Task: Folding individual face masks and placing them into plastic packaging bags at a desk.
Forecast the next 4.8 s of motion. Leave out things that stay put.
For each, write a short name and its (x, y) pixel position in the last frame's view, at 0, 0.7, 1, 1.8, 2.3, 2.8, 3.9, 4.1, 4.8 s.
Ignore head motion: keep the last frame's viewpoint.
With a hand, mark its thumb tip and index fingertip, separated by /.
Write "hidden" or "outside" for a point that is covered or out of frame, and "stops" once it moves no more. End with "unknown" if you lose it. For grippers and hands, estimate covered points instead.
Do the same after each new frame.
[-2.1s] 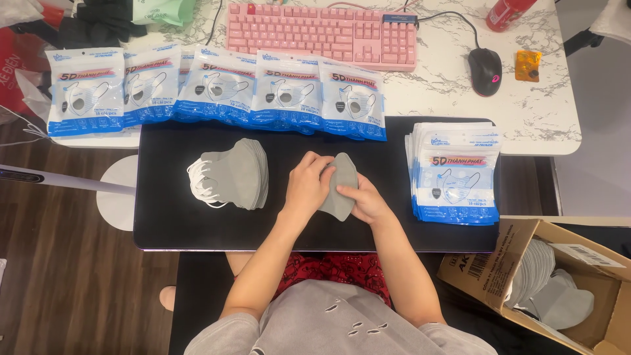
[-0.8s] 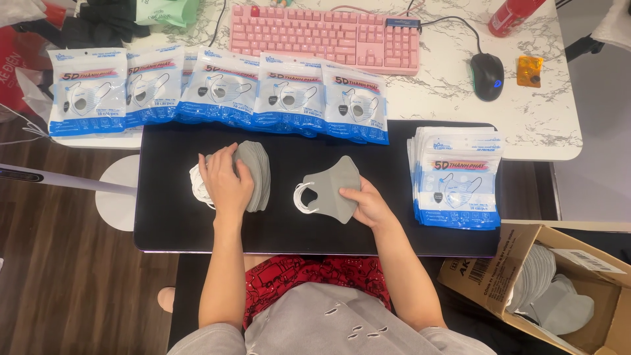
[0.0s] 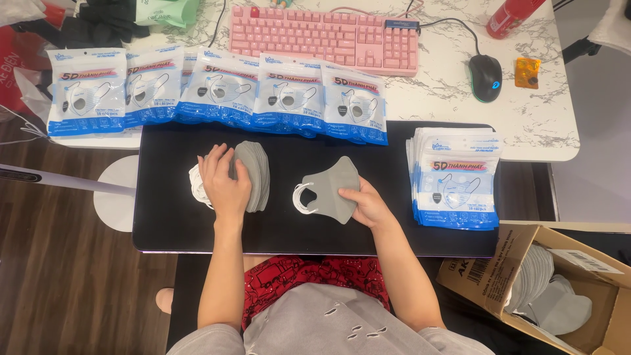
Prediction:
grey face mask: (240, 176) (240, 177) (315, 191) (338, 189) stops
grey face mask: hidden hidden (237, 176) (237, 176) (237, 176) (237, 176) (237, 176) (237, 176) (298, 186)
left hand: (237, 161)/(235, 153) (228, 161)/(228, 160) (309, 172)/(307, 159) (334, 170)/(333, 163) (334, 171)/(332, 165) (264, 157)/(265, 151) (239, 161)/(237, 147) (239, 161)/(237, 153) (285, 172)/(283, 156)

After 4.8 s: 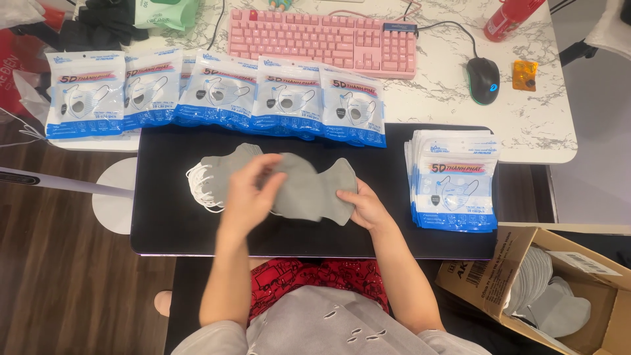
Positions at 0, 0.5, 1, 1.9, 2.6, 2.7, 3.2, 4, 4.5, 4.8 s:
grey face mask: (296, 187) (336, 191) (339, 191) (339, 190) (334, 191) (335, 191) (337, 184) (336, 182) (335, 181) hidden
grey face mask: hidden (234, 177) (234, 177) (234, 177) (234, 177) (234, 177) (234, 177) (234, 177) (254, 171) (330, 182)
left hand: (283, 174)/(281, 158) (331, 173)/(332, 164) (331, 173)/(330, 164) (333, 174)/(330, 168) (363, 175)/(351, 163) (363, 177)/(354, 158) (243, 155)/(244, 142) (238, 161)/(232, 149) (242, 164)/(242, 155) (324, 166)/(324, 151)
right hand: (337, 193)/(333, 177) (338, 192)/(333, 178) (339, 192)/(332, 176) (333, 191)/(334, 177) (332, 191)/(330, 183) (333, 190)/(330, 183) (344, 186)/(343, 173) (340, 181)/(340, 168) stops

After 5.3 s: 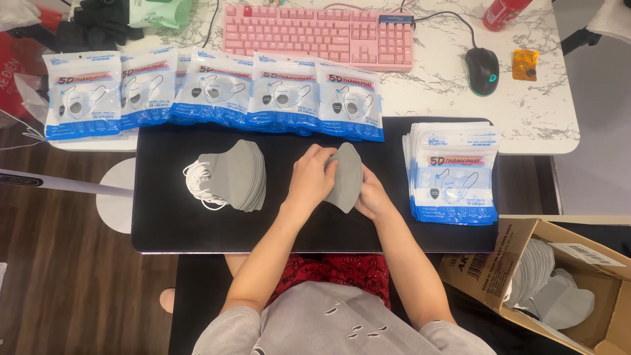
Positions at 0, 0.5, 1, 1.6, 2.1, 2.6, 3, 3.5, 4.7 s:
bunch of grey face masks: (342, 178) (342, 178) (337, 178) (332, 178) (333, 178) (329, 175) (357, 186) (355, 187) (340, 216)
blue and white plastic mask bag: (456, 177) (456, 177) (456, 177) (456, 177) (457, 177) (426, 164) (316, 183) (309, 180) (292, 177)
left hand: (333, 161)/(335, 151) (333, 160)/(334, 152) (362, 165)/(359, 139) (431, 180)/(407, 150) (429, 173)/(411, 139) (396, 150)/(396, 146) (324, 152)/(321, 137) (341, 215)/(347, 182) (312, 197)/(324, 190)
right hand: (341, 179)/(339, 161) (341, 178)/(339, 160) (337, 178)/(337, 159) (339, 177)/(341, 164) (339, 179)/(342, 164) (341, 182)/(343, 164) (336, 189)/(338, 171) (342, 189)/(347, 173) (340, 224)/(337, 209)

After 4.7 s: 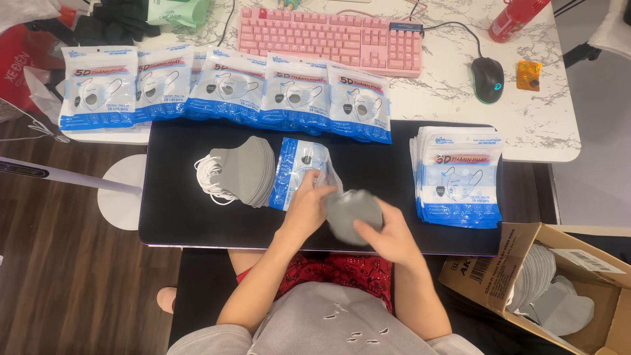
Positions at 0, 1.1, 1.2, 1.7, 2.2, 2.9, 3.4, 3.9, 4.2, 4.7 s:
blue and white plastic mask bag: (305, 177) (328, 177) (333, 185) (334, 182) (341, 182) (352, 181) (345, 201) stops
left hand: (323, 198)/(335, 191) (349, 214)/(362, 185) (354, 221)/(369, 196) (347, 211)/(364, 192) (357, 222)/(378, 204) (336, 204)/(341, 201) (313, 193)/(310, 182) (306, 190)/(307, 188) (304, 189)/(305, 194) (315, 193)/(315, 191)
right hand: (353, 224)/(351, 209) (341, 204)/(345, 207) (340, 201)/(344, 201) (337, 198)/(336, 183) (342, 193)/(341, 185) (366, 199)/(363, 198) (383, 197)/(403, 173) (380, 199)/(385, 196) (378, 197)/(382, 200) (373, 192)/(373, 196)

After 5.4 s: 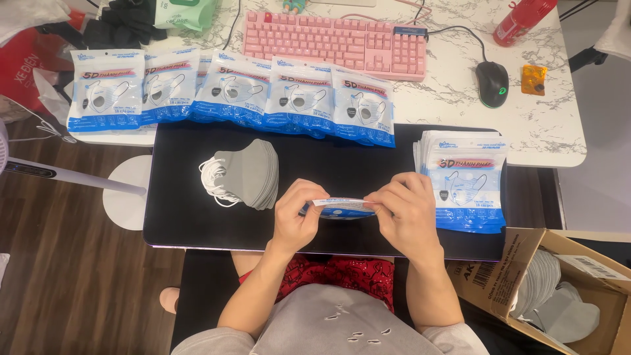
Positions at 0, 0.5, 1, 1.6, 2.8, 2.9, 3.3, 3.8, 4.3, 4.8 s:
blue and white plastic mask bag: (342, 207) (341, 208) (343, 210) (351, 209) (414, 97) (413, 100) (412, 103) stops
left hand: (325, 196)/(329, 200) (331, 197)/(335, 201) (339, 201)/(344, 204) (351, 230)/(342, 188) (345, 208)/(340, 186) (345, 209)/(339, 187) (343, 209)/(338, 187) (343, 208)/(337, 186) (292, 186)/(296, 176) (252, 161)/(243, 146)
right hand: (365, 197)/(366, 201) (358, 197)/(357, 201) (349, 198)/(348, 203) (369, 193)/(365, 199) (424, 110)/(448, 107) (424, 111)/(447, 108) (424, 115)/(449, 112) (433, 107)/(465, 98) (367, 182)/(365, 169) (376, 171)/(358, 161)

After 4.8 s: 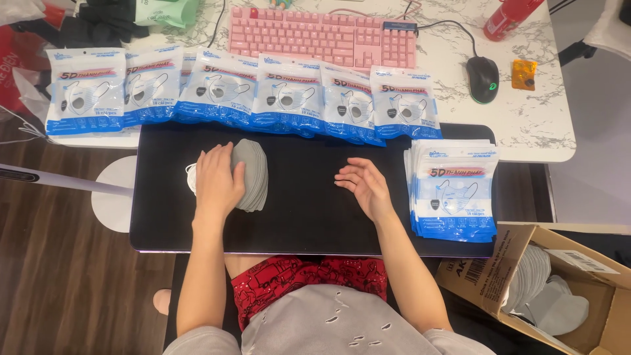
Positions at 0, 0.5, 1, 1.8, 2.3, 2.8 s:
grey face mask: (239, 175) (239, 174) (343, 187) (339, 182) stops
left hand: (241, 162)/(232, 147) (230, 154)/(226, 156) (344, 172)/(341, 164) (233, 158)/(233, 143) (239, 160)/(238, 147) (239, 160)/(237, 148)
right hand: (367, 170)/(349, 160) (365, 163)/(337, 163) (361, 174)/(338, 171) (343, 175)/(330, 160) (354, 173)/(332, 157) (349, 177)/(330, 161)

